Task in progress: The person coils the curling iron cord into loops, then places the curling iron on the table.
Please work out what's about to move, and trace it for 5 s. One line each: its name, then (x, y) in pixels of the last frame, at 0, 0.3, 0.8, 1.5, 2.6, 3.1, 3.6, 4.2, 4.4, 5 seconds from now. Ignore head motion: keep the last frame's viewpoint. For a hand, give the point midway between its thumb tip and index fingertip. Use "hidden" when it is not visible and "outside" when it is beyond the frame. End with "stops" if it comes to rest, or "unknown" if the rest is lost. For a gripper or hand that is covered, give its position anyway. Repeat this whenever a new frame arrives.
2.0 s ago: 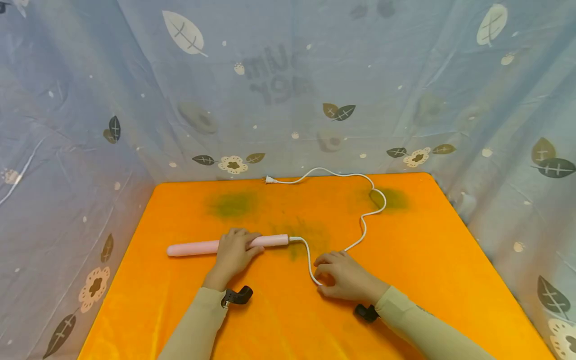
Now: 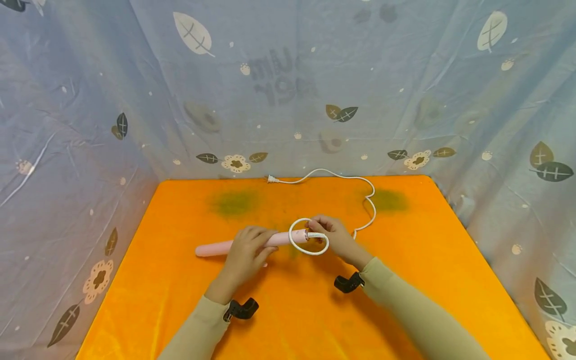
pink curling iron with white cord: (252, 242) (251, 237) (247, 239) (248, 247) (245, 249) (243, 242) (242, 240) (243, 242) (242, 244) (244, 252)
right hand: (309, 229) (303, 240) (301, 255) (306, 236) (303, 230) (300, 252) (301, 264) (301, 256) (300, 248) (299, 230)

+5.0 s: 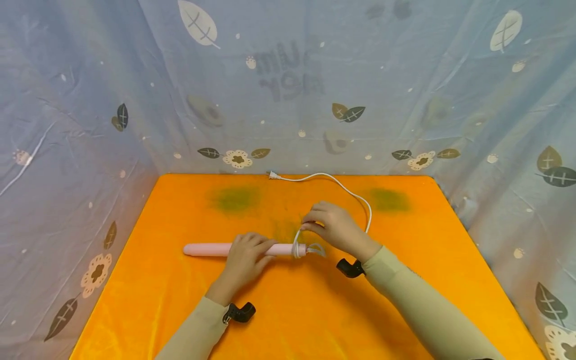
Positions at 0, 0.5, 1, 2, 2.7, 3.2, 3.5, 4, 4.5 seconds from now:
left hand: (277, 250) (275, 251) (274, 247) (274, 238) (272, 239) (275, 248) (276, 255) stops
right hand: (303, 229) (303, 225) (300, 239) (300, 260) (301, 262) (298, 249) (299, 240) (305, 232) (307, 227)

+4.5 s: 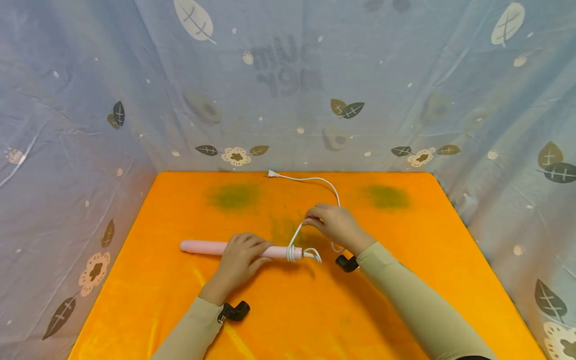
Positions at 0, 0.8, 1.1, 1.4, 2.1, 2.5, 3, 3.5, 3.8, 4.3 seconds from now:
pink curling iron with white cord: (242, 250) (241, 244) (240, 238) (235, 226) (238, 228) (243, 238) (240, 236) (238, 236) (234, 230) (232, 228)
left hand: (273, 254) (269, 246) (267, 237) (260, 219) (266, 218) (273, 232) (271, 229) (268, 227) (263, 218) (258, 213)
right hand: (306, 224) (302, 248) (290, 251) (290, 247) (293, 258) (294, 250) (301, 231) (298, 254) (320, 219) (318, 222)

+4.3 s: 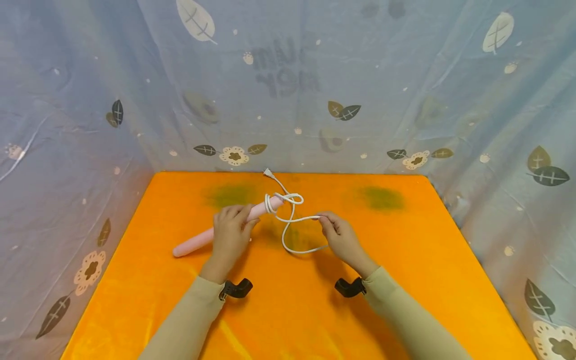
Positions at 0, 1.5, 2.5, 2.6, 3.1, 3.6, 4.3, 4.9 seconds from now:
pink curling iron with white cord: (230, 227) (244, 246) (252, 246) (253, 247) (250, 241) (248, 235) (255, 243) (260, 244)
left hand: (256, 213) (274, 252) (280, 245) (285, 246) (282, 238) (278, 229) (280, 239) (285, 243)
right hand: (315, 222) (310, 199) (297, 220) (297, 219) (313, 217) (315, 211) (288, 218) (287, 225)

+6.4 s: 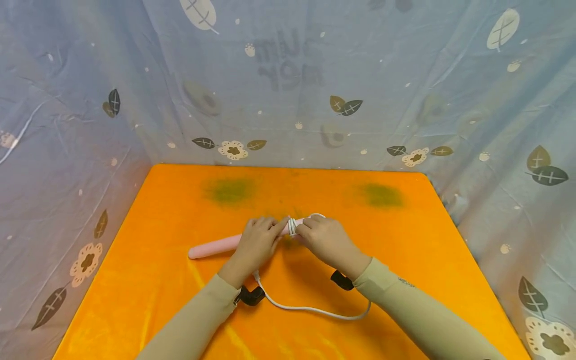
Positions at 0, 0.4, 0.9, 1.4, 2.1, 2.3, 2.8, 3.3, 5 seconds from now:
pink curling iron with white cord: (251, 239) (251, 239) (250, 243) (251, 242) (255, 239) (255, 236) (249, 226) (253, 231) (258, 236)
left hand: (288, 228) (281, 236) (279, 239) (279, 238) (281, 242) (278, 236) (269, 221) (278, 226) (281, 235)
right hand: (299, 238) (302, 233) (310, 222) (309, 218) (305, 221) (306, 231) (295, 254) (294, 248) unknown

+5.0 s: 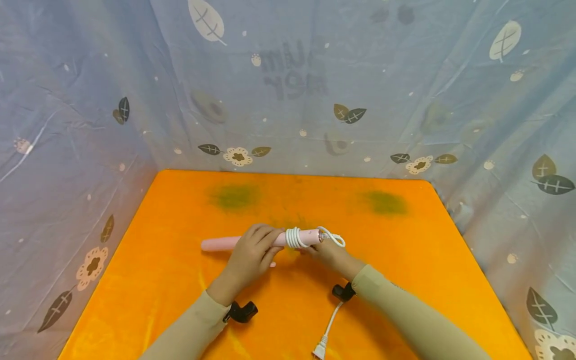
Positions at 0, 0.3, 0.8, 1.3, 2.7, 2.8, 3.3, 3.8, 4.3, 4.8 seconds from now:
pink curling iron with white cord: (262, 241) (260, 237) (257, 238) (260, 256) (272, 260) (271, 260) (269, 252) (263, 238) (260, 234) (262, 241)
left hand: (285, 241) (282, 234) (282, 235) (290, 259) (294, 266) (293, 266) (289, 254) (283, 238) (282, 230) (288, 240)

